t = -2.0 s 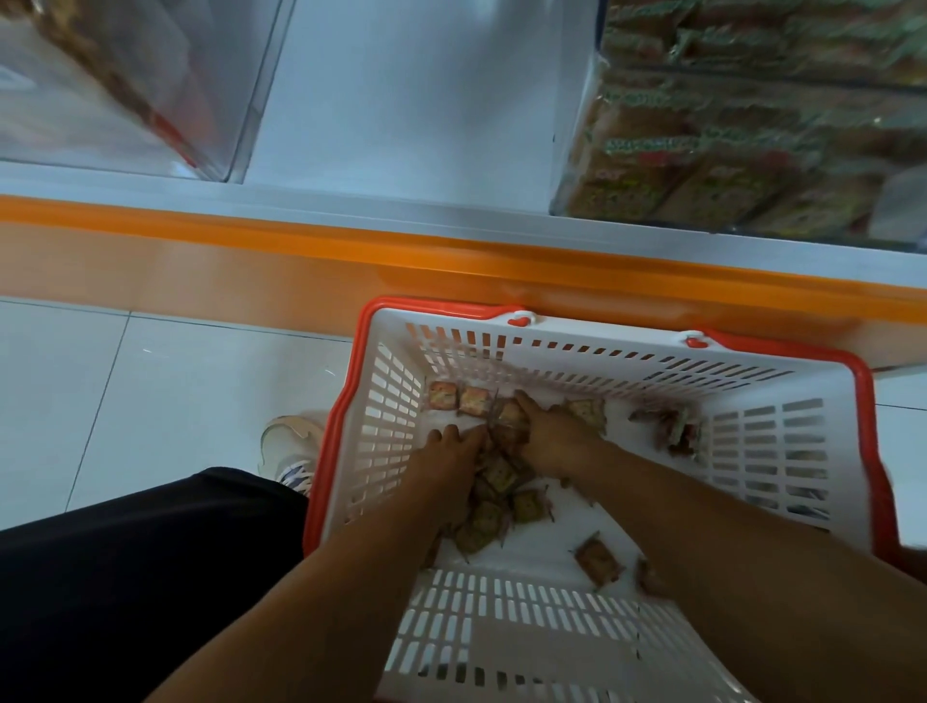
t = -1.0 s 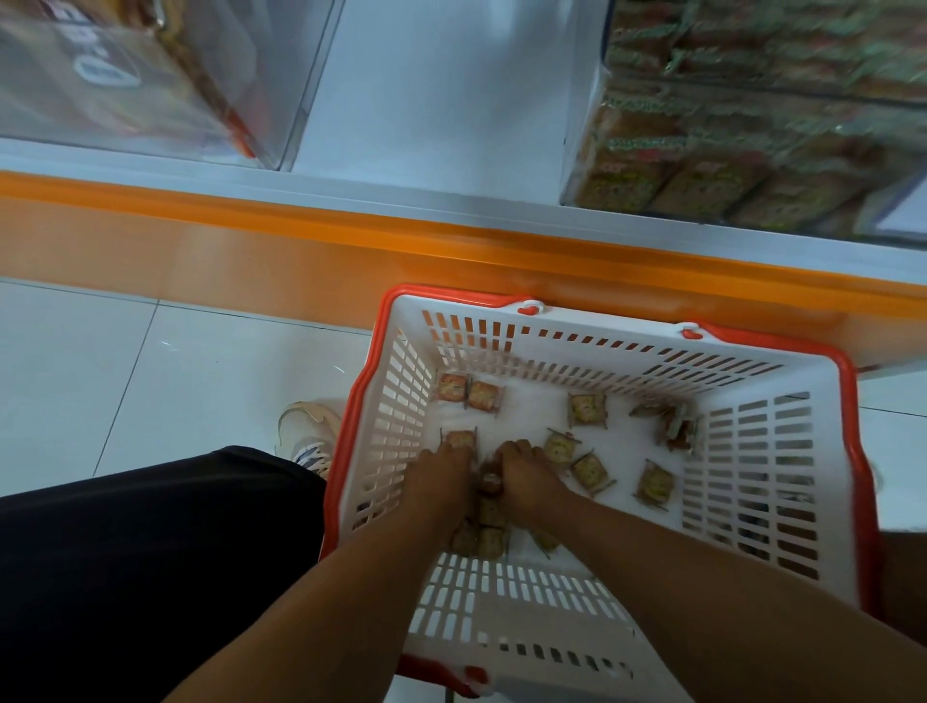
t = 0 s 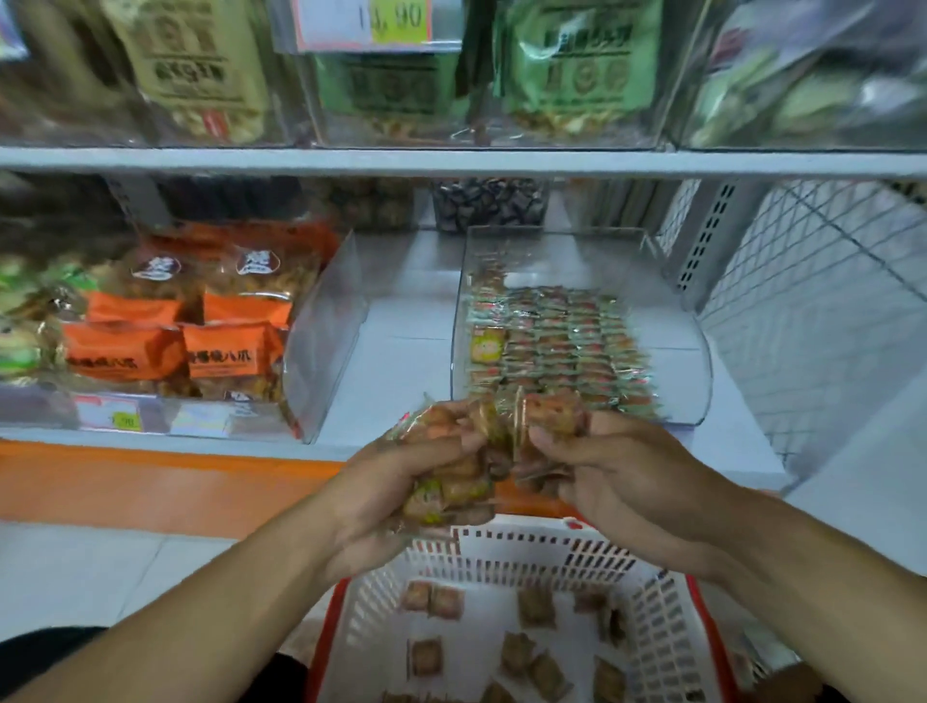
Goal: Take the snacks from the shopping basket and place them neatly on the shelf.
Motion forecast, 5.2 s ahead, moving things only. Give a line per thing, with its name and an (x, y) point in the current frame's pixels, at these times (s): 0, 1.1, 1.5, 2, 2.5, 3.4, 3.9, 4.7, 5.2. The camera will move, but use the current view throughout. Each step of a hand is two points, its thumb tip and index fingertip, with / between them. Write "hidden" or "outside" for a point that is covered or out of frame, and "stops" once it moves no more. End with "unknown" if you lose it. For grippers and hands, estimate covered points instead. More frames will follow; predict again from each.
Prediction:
bunch of small wrapped snacks: (471, 452) (488, 464) (469, 461) (470, 457) (471, 457) (502, 380) (497, 374) (490, 378) (520, 358)
small stack of wrapped snacks: (536, 428) (546, 452) (575, 399) (519, 398) (521, 403) (538, 283) (526, 281) stops
left hand: (490, 452)/(501, 423) (519, 453)/(530, 462) (508, 447)/(523, 448) (517, 443)/(528, 440) (499, 425)/(513, 409) (532, 353)/(535, 335) (527, 348)/(529, 332) (492, 299)/(502, 312) (460, 315)/(502, 313)
right hand: (531, 438)/(500, 425) (551, 474)/(520, 411) (566, 444)/(574, 382) (527, 439)/(535, 399) (538, 416)/(533, 376) (528, 297)/(539, 260) (534, 293)/(540, 243) (500, 358)/(473, 385) (545, 359)/(523, 349)

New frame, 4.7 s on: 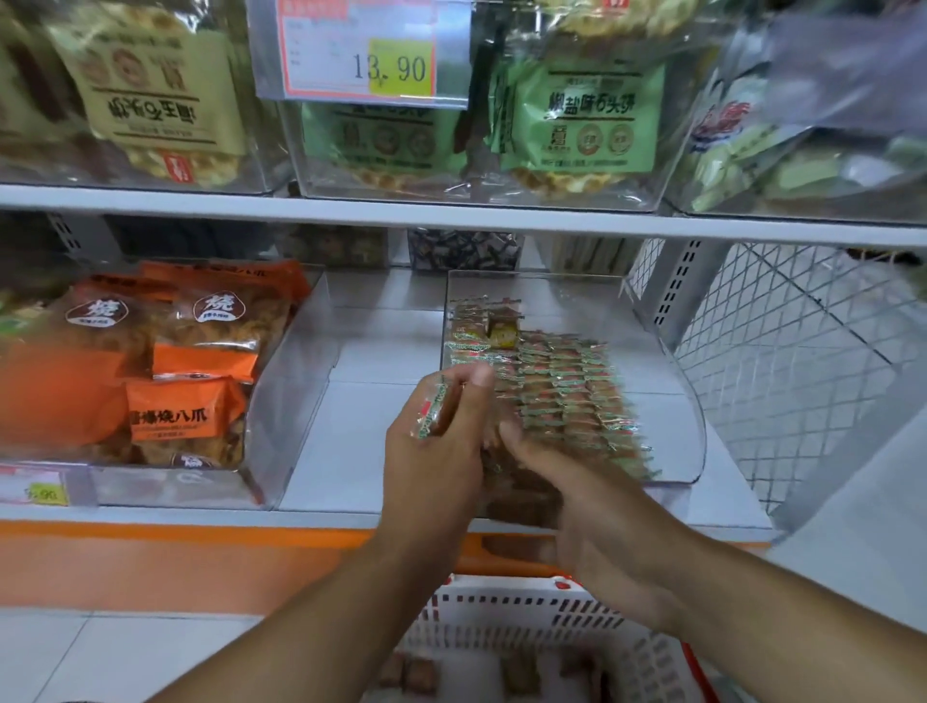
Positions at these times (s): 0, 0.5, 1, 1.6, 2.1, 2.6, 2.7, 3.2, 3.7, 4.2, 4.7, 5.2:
bunch of small wrapped snacks: (492, 457) (517, 434) (516, 444) (514, 466) (510, 451) (509, 471) (517, 468) (526, 458) (550, 518) (545, 524) (548, 464) (517, 475)
left hand: (489, 363)/(496, 373) (457, 384)/(497, 375) (510, 424)/(535, 430) (502, 430)/(529, 431) (502, 428)/(520, 424) (510, 427)/(532, 429) (514, 431)/(532, 432) (508, 432)/(524, 442) (540, 564)/(577, 505) (536, 509)/(557, 506) (478, 445)/(479, 385) (467, 422)/(501, 416)
right hand: (499, 428)/(466, 454) (546, 427)/(518, 412) (545, 434)/(521, 409) (521, 481)/(529, 414) (558, 436)/(552, 397) (539, 472)/(529, 442) (538, 485)/(525, 441) (573, 466)/(555, 428) (591, 545)/(555, 491) (581, 563)/(537, 489) (602, 505)/(543, 444) (534, 499)/(494, 465)

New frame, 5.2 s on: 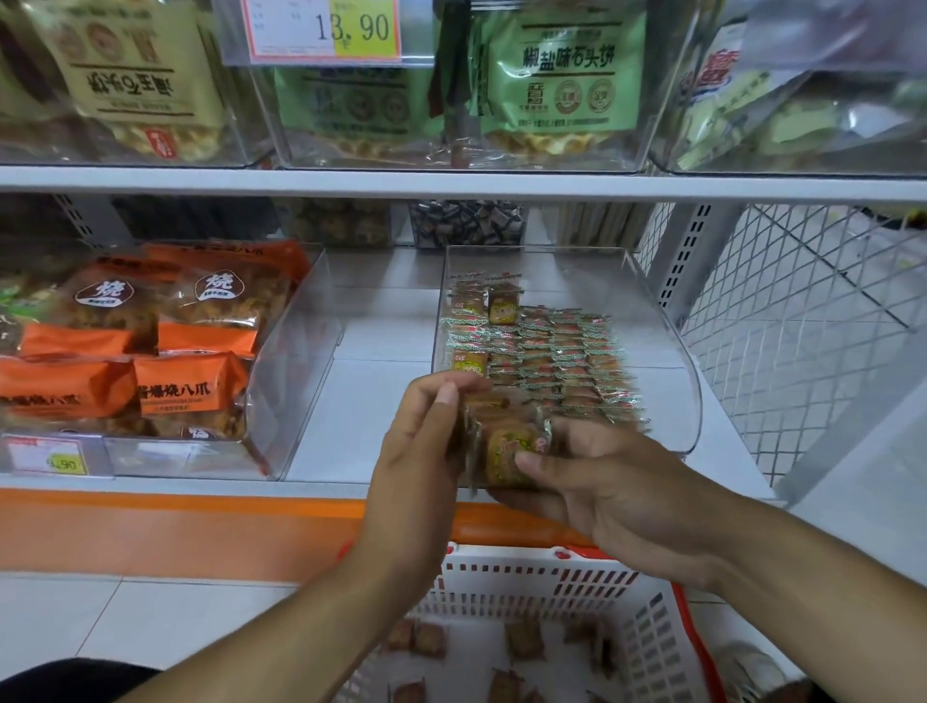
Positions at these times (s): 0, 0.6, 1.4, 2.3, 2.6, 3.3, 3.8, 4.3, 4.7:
bunch of small wrapped snacks: (503, 442) (512, 320) (498, 330) hidden hidden hidden hidden hidden hidden
handful of yellow-label wrapped snacks: hidden hidden hidden outside outside outside outside outside (446, 693)
left hand: (453, 391)/(486, 385) (507, 411)/(485, 334) (496, 408)/(459, 335) outside outside outside outside outside outside
right hand: (518, 464)/(482, 433) (516, 341)/(524, 295) (523, 323)/(539, 268) outside outside outside outside outside outside

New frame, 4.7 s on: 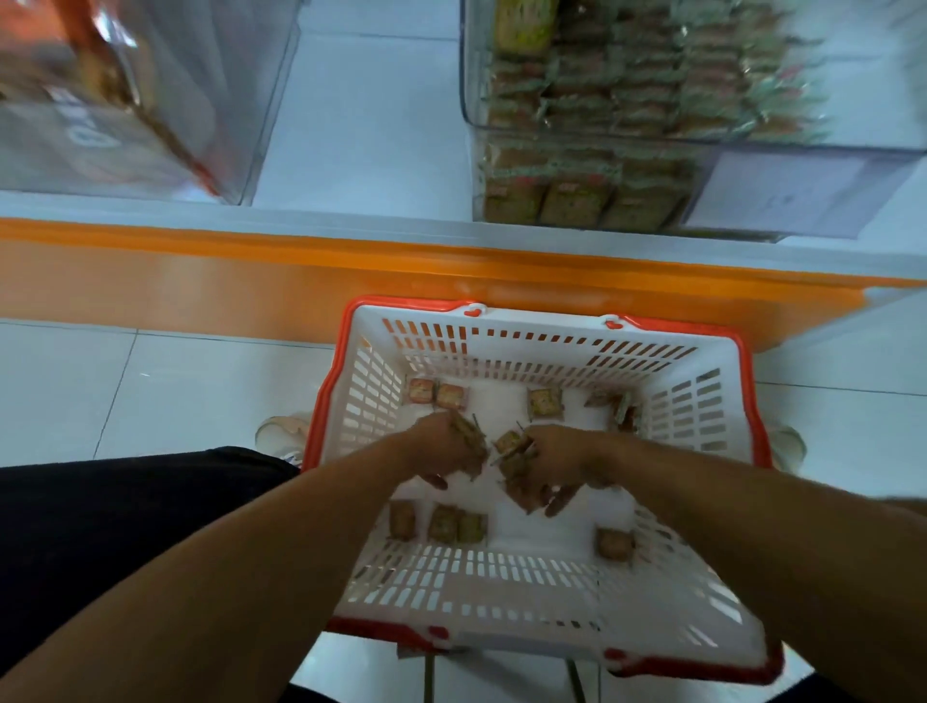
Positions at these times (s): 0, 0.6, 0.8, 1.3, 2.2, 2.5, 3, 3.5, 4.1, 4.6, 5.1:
handful of small wrapped snacks: (517, 461) (693, 136) (752, 27) (745, 5) outside (749, 28) (744, 27) outside (723, 12) outside outside
handful of yellow-label wrapped snacks: (466, 439) (496, 144) (520, 31) (489, 54) (506, 49) (528, 39) (522, 56) outside (518, 1) outside (557, 13)
left hand: (481, 462)/(473, 450) (580, 169)/(624, 119) (690, 43)/outside (641, 10)/(604, 41) outside/(602, 11) (703, 48)/(666, 3) (689, 12)/(641, 16) outside (669, 2)/outside (687, 5)/outside (728, 31)/outside
right hand: (531, 505)/(520, 491) (711, 204)/(598, 147) (732, 96)/(634, 16) (760, 12)/(630, 10) outside (742, 21)/(741, 13) (702, 13)/(730, 36) (729, 5)/outside (753, 45)/(643, 27) (604, 13)/outside (601, 24)/outside

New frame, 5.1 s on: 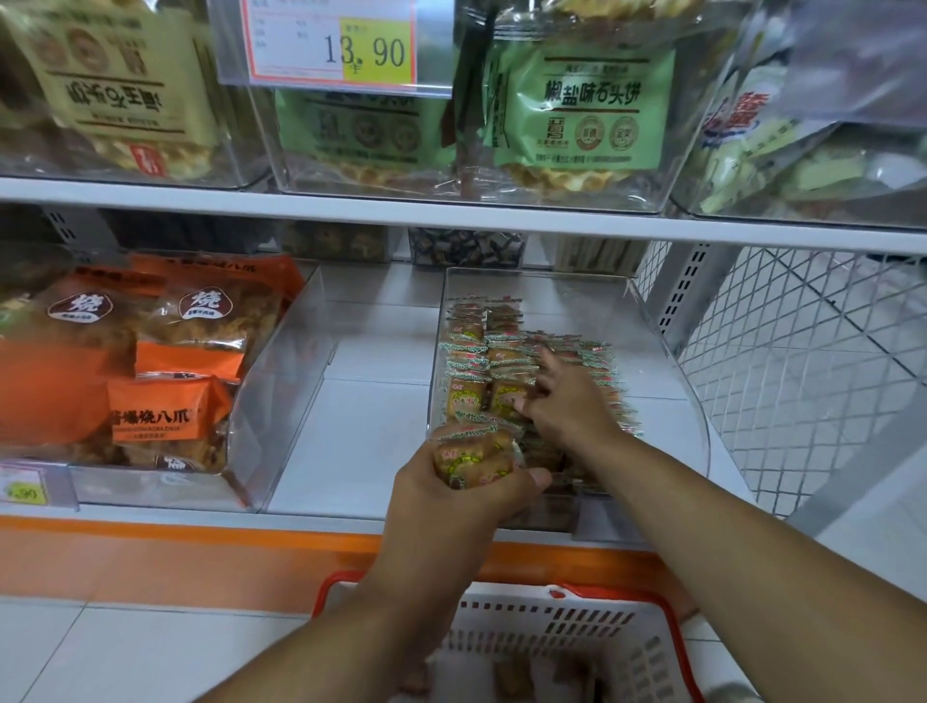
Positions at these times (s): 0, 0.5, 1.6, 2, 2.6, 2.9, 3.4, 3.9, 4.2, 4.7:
handful of yellow-label wrapped snacks: (474, 455) (468, 448) (527, 455) (541, 442) (546, 334) (542, 330) (540, 328) (541, 336) stops
left hand: (549, 479)/(511, 435) (541, 461)/(513, 431) (508, 449)/(522, 427) (518, 405)/(522, 390) (537, 433)/(545, 401) (531, 431)/(531, 390) (538, 447)/(531, 393) (546, 447)/(529, 394) (541, 448)/(528, 411) outside
right hand: (510, 405)/(546, 346) (520, 380)/(547, 324) (549, 482)/(521, 412) (556, 487)/(511, 393) (540, 346)/(542, 307) (539, 347)/(558, 284) (548, 337)/(557, 290) (550, 341)/(553, 298) (587, 357)/(565, 335) outside

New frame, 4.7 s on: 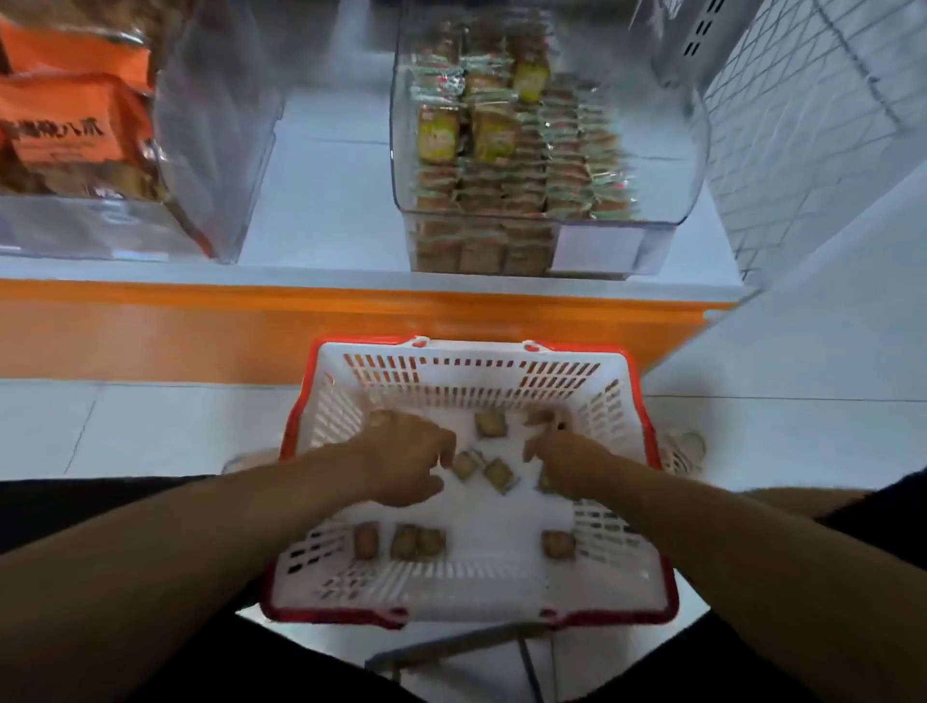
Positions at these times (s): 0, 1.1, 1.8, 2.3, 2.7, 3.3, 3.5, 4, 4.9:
bunch of square wrapped snacks: (417, 542) (418, 528) (430, 542) (473, 468) (483, 478) (486, 430) (510, 374) (532, 211) (515, 169)
left hand: (440, 477)/(442, 462) (390, 529)/(389, 517) (413, 542)/(401, 526) (462, 487)/(454, 462) (479, 491)/(469, 469) (474, 435)/(486, 428) (487, 380)/(504, 380) (490, 203)/(503, 206) (437, 128)/(478, 116)
right hand: (553, 469)/(529, 455) (433, 527)/(452, 523) (439, 545)/(450, 533) (495, 472)/(506, 473) (485, 498)/(498, 474) (508, 442)/(490, 433) (524, 390)/(503, 376) (564, 222)/(510, 195) (504, 203)/(462, 172)

